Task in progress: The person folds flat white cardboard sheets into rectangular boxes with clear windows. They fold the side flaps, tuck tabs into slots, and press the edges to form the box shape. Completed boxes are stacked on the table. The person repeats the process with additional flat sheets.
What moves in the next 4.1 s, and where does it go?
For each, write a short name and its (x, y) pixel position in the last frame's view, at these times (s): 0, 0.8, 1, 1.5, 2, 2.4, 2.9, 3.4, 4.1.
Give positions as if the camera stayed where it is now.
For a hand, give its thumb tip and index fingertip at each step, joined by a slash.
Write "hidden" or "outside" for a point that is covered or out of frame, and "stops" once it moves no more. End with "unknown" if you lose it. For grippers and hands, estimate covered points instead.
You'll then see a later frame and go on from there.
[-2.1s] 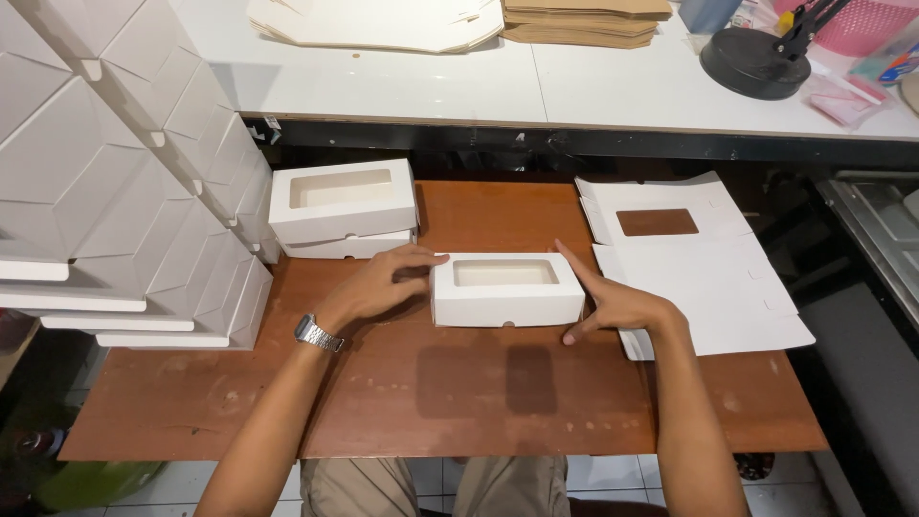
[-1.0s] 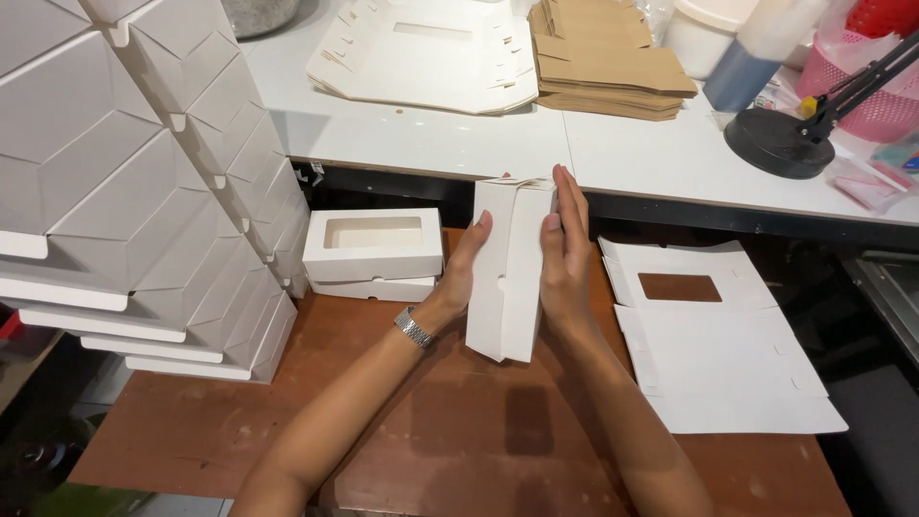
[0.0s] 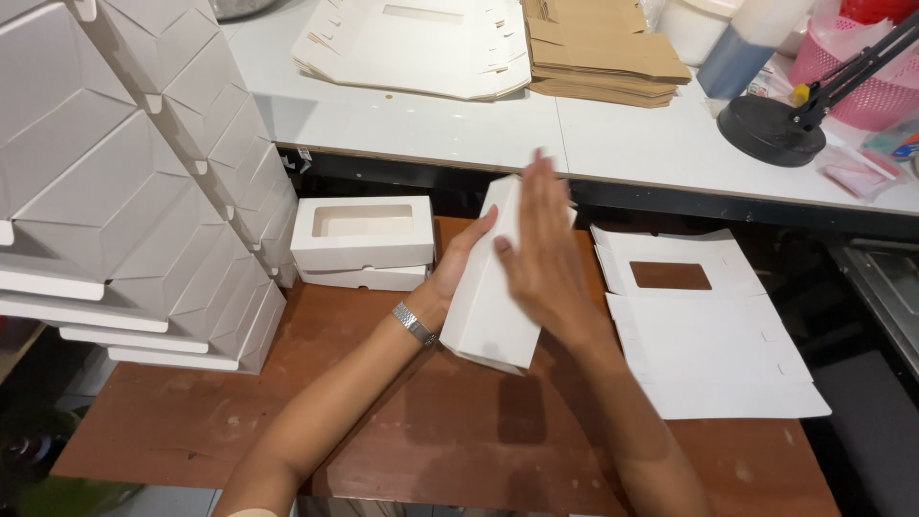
white cardboard box with window: (498, 276) (505, 258) (526, 261) (519, 293) (523, 303) (536, 266) (533, 258) (553, 324) (528, 298)
left hand: (495, 206)/(541, 221) (478, 195)/(497, 206) (519, 240)/(507, 215) (532, 295)/(506, 258) (501, 275)/(504, 262) (524, 298)/(509, 240) (488, 264)/(517, 270) (528, 345)/(544, 298) (520, 275)/(535, 280)
right hand: (495, 240)/(524, 163) (505, 301)/(523, 218) (535, 295)/(552, 234) (537, 306)/(547, 234) (549, 282)/(564, 224) (554, 269)/(569, 222) (469, 384)/(453, 302) (580, 272)/(589, 221) (556, 312)/(529, 256)

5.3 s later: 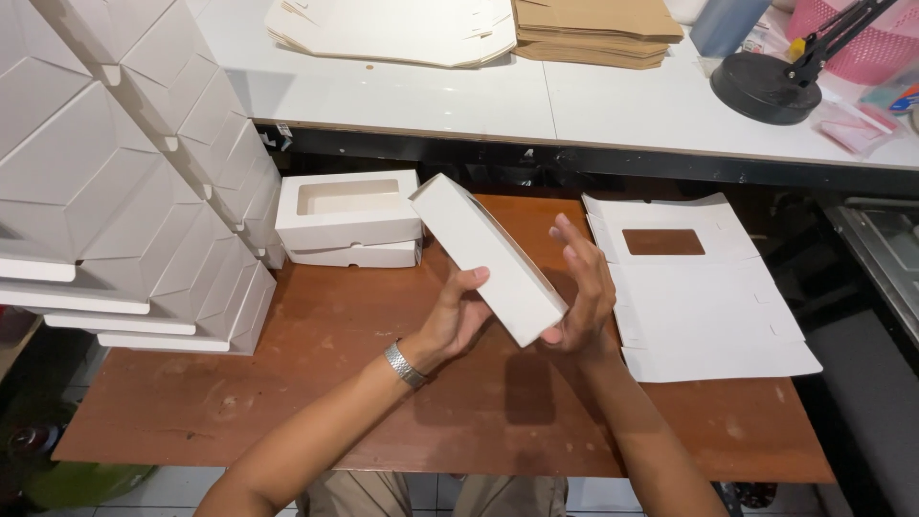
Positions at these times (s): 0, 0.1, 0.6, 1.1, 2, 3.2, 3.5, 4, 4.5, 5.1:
white cardboard box with window: (488, 260) (482, 252) (480, 245) (488, 254) (513, 287) (502, 270) (505, 270) (523, 269) (521, 268) (523, 225)
left hand: (490, 265)/(492, 239) (474, 249)/(492, 230) (445, 225)/(487, 226) (453, 232)/(501, 241) (456, 246)/(496, 235) (522, 290)/(480, 262) (511, 281)/(485, 257) (511, 294)/(490, 234) (482, 277)/(488, 224) (472, 251)/(448, 198)
right hand: (547, 346)/(562, 254) (540, 335)/(553, 238) (479, 350)/(522, 245) (536, 365)/(540, 232) (568, 246)/(557, 202) (540, 243)/(518, 238) (541, 243)/(519, 238) (551, 247)/(533, 238) (555, 244)/(538, 234) (609, 246)/(606, 223)

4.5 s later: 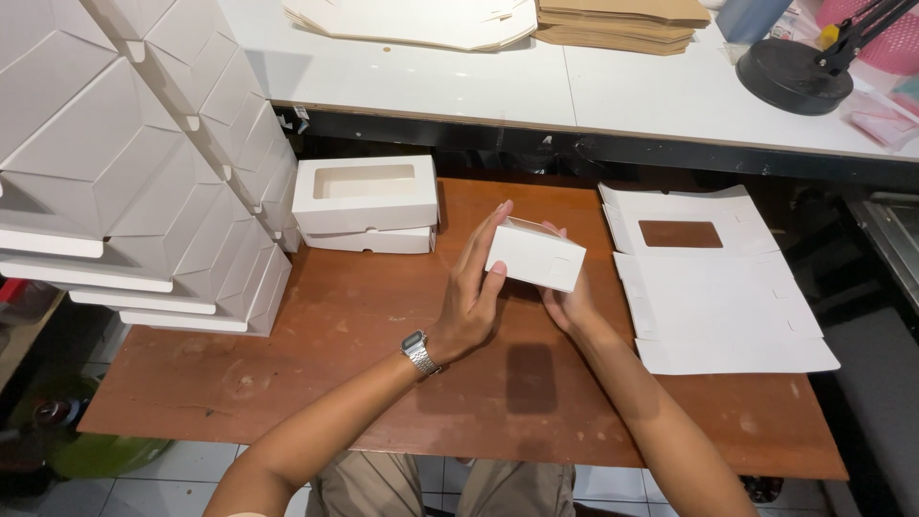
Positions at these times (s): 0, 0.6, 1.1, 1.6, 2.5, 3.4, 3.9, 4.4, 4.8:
white cardboard box with window: (536, 254) (539, 210) (528, 205) (541, 226) (523, 229) (538, 239) (556, 242) (562, 268) (534, 239)
left hand: (498, 262)/(506, 208) (488, 236)/(464, 181) (460, 216)/(438, 178) (450, 217)/(455, 198) (488, 240)/(487, 197) (475, 221)/(495, 212) (527, 257)/(525, 232) (533, 271)/(533, 243) (481, 249)/(521, 268)
right hand: (570, 231)/(552, 222) (626, 233)/(624, 210) (607, 239)/(611, 213) (543, 269)/(638, 212) (534, 248)/(567, 226) (539, 261)/(574, 201) (584, 217)/(571, 202) (620, 207)/(628, 196) (602, 223)/(602, 196)

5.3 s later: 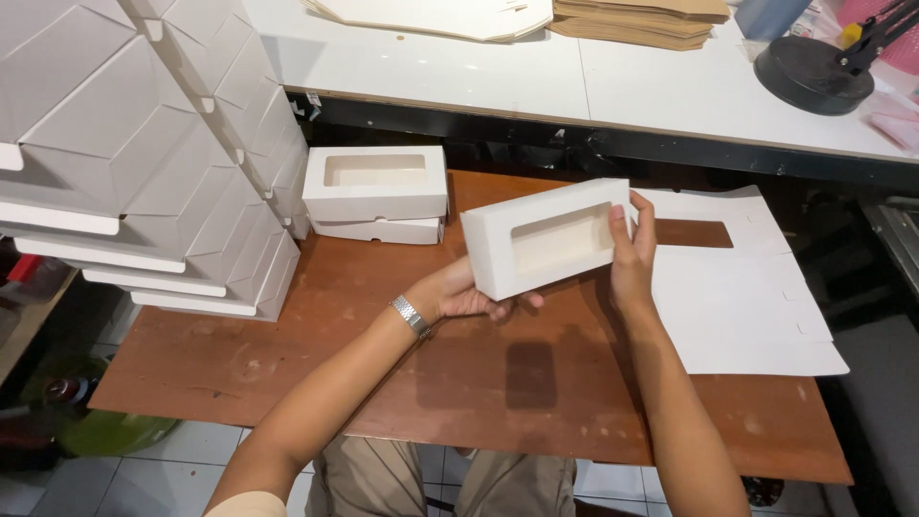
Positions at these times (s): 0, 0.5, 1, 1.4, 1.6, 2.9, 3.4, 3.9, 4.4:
white cardboard box with window: (547, 237) (593, 198) (590, 198) (586, 200) (543, 225) (376, 163) (378, 163) (359, 157) (359, 157)
white cardboard box with window: (375, 182) (372, 186) (370, 187) (370, 189) (368, 207) stops
left hand: (509, 254)/(541, 275) (431, 228)/(424, 173) (385, 227)/(407, 181) (402, 240)/(411, 169) (508, 305)/(509, 192) (381, 203)/(404, 127) (380, 203)/(403, 129) (456, 170)/(450, 159) (488, 265)/(471, 288)
right hand: (626, 207)/(625, 191) (665, 202)/(643, 201) (662, 204)/(641, 200) (657, 206)/(638, 202) (616, 215)/(623, 201) (596, 224)/(569, 206) (595, 222)/(570, 206) (578, 230)/(567, 236) (620, 270)/(643, 263)

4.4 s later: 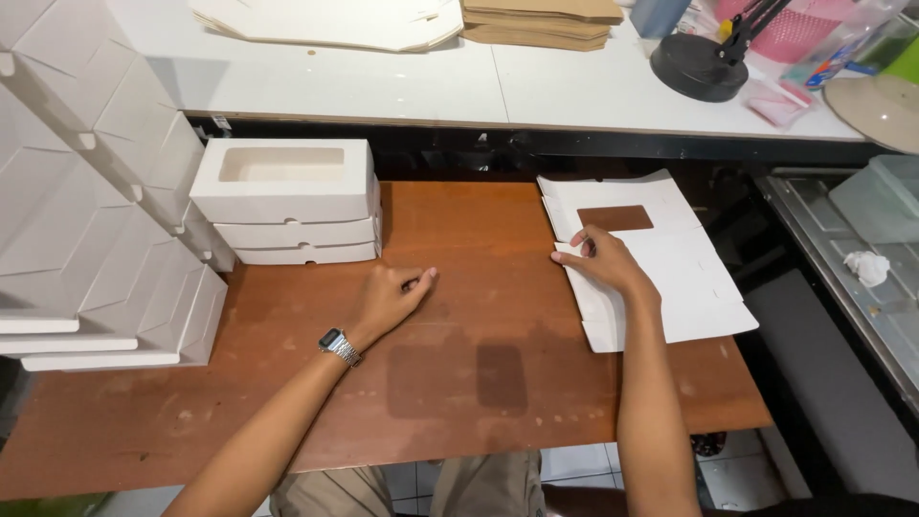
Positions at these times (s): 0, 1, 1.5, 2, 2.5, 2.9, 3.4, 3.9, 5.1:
left hand: (430, 274)/(416, 299) (435, 282)/(418, 305) (448, 286)/(438, 297) (551, 273)/(568, 265) (552, 283)/(578, 264) (553, 286)/(573, 273) (564, 289)/(575, 268) (559, 285)/(569, 272) (584, 298)/(577, 255)
right hand: (557, 263)/(577, 253) (582, 249)/(590, 240) (585, 244)/(594, 239) (587, 247)/(600, 241) (600, 226)/(606, 230) (610, 219)/(617, 220) (609, 231)/(612, 230) (548, 239)/(561, 236) (614, 229)/(604, 219)

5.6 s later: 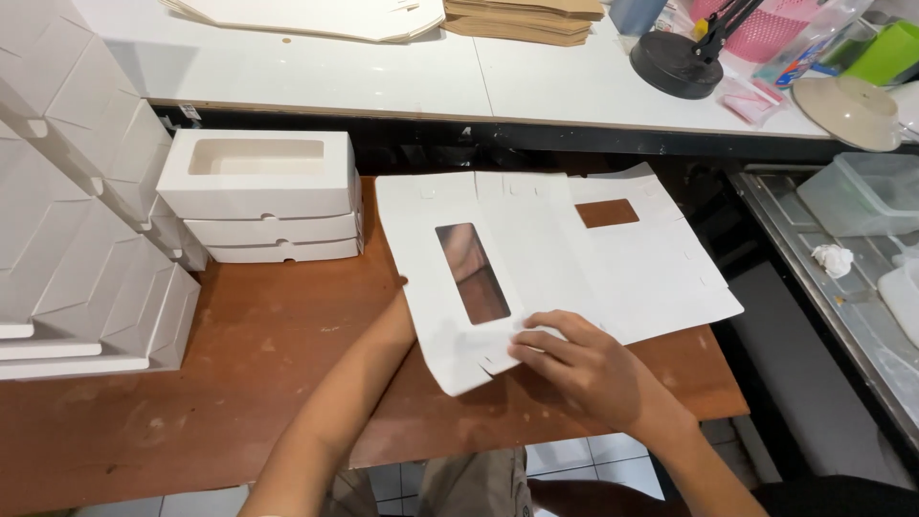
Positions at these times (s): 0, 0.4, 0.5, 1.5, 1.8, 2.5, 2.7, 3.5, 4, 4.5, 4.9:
flat white cardboard sheet with window: (510, 273) (495, 321) (495, 322) (486, 327) (481, 329) (487, 334) stops
left hand: (499, 220)/(511, 212) (435, 256)/(434, 243) (431, 261)/(431, 246) (430, 263)/(432, 260) (427, 264)/(424, 262) (429, 268)/(429, 267) stops
right hand: (525, 366)/(515, 351) (608, 338)/(589, 310) (609, 296)/(609, 274) (593, 237)/(544, 250) (581, 275)/(553, 275) (571, 274)/(545, 272) (547, 278)/(524, 283) (537, 280)/(521, 277) stops

